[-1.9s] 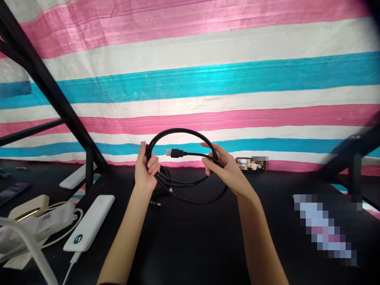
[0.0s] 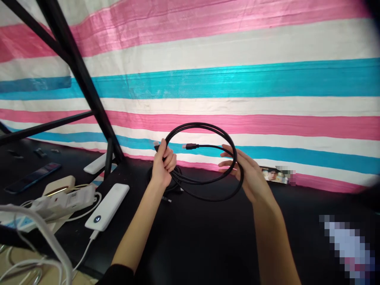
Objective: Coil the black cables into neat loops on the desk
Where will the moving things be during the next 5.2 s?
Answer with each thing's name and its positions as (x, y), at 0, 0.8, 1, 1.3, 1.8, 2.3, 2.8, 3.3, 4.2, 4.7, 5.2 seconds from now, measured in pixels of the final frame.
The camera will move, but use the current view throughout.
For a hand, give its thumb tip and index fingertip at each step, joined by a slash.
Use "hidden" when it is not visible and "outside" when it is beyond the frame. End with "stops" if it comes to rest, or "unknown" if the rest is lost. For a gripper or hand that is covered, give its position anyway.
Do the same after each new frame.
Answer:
black HDMI cable: (202, 161) (206, 172) (207, 178) (205, 178) (207, 192) (195, 157) (213, 160) (212, 165) (210, 174) (211, 178) (209, 179)
left hand: (164, 136)/(164, 159) (180, 146)/(171, 163) (177, 152)/(170, 165) (175, 152)/(165, 169) (207, 177)/(203, 175) (169, 139)/(167, 156) (185, 144)/(192, 157) (187, 148)/(186, 166) (197, 159)/(201, 148) (199, 156)/(192, 175) (201, 158)/(202, 165)
right hand: (232, 150)/(222, 147) (239, 153)/(219, 158) (226, 163)/(217, 155) (222, 165)/(213, 153) (216, 175)/(202, 171) (228, 155)/(220, 147) (253, 146)/(248, 163) (246, 147)/(238, 147) (232, 159)/(221, 148) (222, 160)/(218, 150) (221, 160)/(214, 154)

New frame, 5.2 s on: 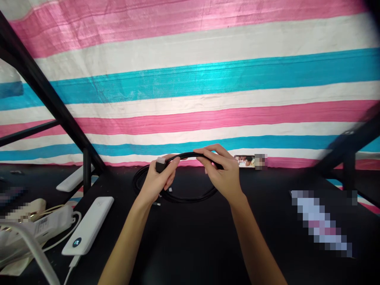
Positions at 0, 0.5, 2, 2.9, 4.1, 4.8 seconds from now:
black HDMI cable: (190, 177) (193, 177) (193, 176) (207, 149) (210, 153) (199, 180)
left hand: (180, 157)/(183, 164) (179, 157)/(186, 169) (184, 160)/(189, 154) (178, 151)/(183, 155) (171, 151)/(176, 148) (186, 161)/(180, 184)
right hand: (199, 156)/(192, 151) (204, 155)/(197, 157) (197, 158)/(194, 153) (246, 135)/(240, 150) (251, 136)/(240, 131) (201, 162)/(198, 160)

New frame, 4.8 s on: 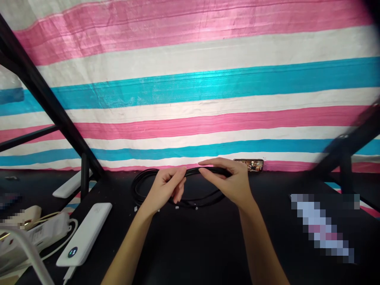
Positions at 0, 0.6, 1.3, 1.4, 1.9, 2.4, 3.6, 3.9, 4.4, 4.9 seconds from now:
black HDMI cable: (199, 185) (188, 168) (192, 167) (193, 166) (205, 157) (189, 155) (195, 174) (194, 177) (195, 195) (184, 169)
left hand: (186, 167)/(179, 190) (157, 154)/(154, 179) (166, 164)/(155, 189) (168, 165)/(158, 190) (186, 172)/(184, 165) (181, 162)/(180, 187) (167, 153)/(168, 175) (171, 156)/(173, 174) (187, 165)/(182, 186) (149, 150)/(151, 175)
right hand: (200, 167)/(198, 165) (207, 155)/(208, 167) (215, 158)/(230, 178) (216, 157)/(230, 178) (227, 153)/(240, 178) (209, 157)/(220, 177) (216, 150)/(206, 148) (210, 152)/(201, 148) (196, 166)/(190, 166) (204, 151)/(198, 159)

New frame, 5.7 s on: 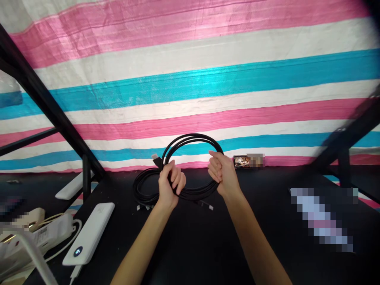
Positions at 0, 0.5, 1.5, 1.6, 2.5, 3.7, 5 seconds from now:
black HDMI cable: (192, 166) (200, 176) (207, 180) stops
black HDMI cable: (149, 185) (149, 185) (149, 185) (149, 185) (152, 180) (173, 158) (196, 164)
left hand: (176, 160)/(171, 182) (189, 168)/(193, 185) (212, 187)/(221, 196) (210, 184)/(216, 193) (141, 167)/(139, 168) (141, 144)/(149, 164) (148, 147)/(154, 154)
right hand: (209, 149)/(221, 165) (210, 176)/(212, 178) (205, 172)/(202, 168) (206, 172)/(203, 168) (203, 174)/(202, 170) (190, 163)/(188, 156) (223, 144)/(216, 157)

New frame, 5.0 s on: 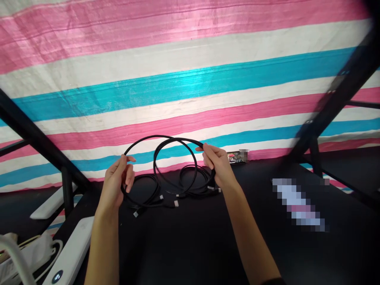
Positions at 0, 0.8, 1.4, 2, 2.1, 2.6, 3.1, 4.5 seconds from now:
black HDMI cable: (169, 168) (168, 169) (160, 174) (160, 183) (161, 187) (160, 179) (150, 175) (166, 158)
left hand: (127, 154)/(135, 161) (130, 156)/(135, 166) (132, 158)/(132, 173) (139, 170)/(140, 173) (140, 170)/(141, 173) (133, 162)/(138, 174) (110, 157)/(124, 170) (104, 154)/(113, 160)
right hand: (201, 144)/(197, 157) (201, 144)/(193, 156) (190, 150)/(181, 145) (189, 158)/(182, 150) (190, 157)/(183, 149) (195, 150)/(192, 145) (195, 148)/(191, 144) (242, 132)/(239, 138)

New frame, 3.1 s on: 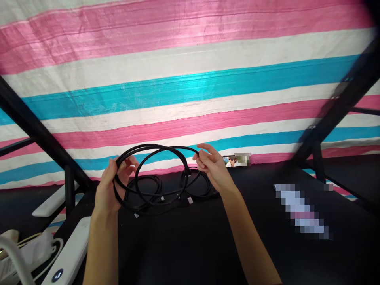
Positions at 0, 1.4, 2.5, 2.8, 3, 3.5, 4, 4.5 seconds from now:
black HDMI cable: (156, 176) (173, 159) (180, 166) (177, 167) (166, 167) (156, 165) (163, 176) (165, 183)
left hand: (115, 157)/(128, 170) (109, 153)/(117, 160) (88, 159)/(91, 161) (60, 168)/(78, 166) (68, 163)/(81, 161) (103, 159)/(108, 161) (151, 165)/(153, 170) (164, 166)/(162, 174)
right hand: (199, 151)/(195, 147) (246, 135)/(243, 141) (320, 152)/(318, 156) unknown

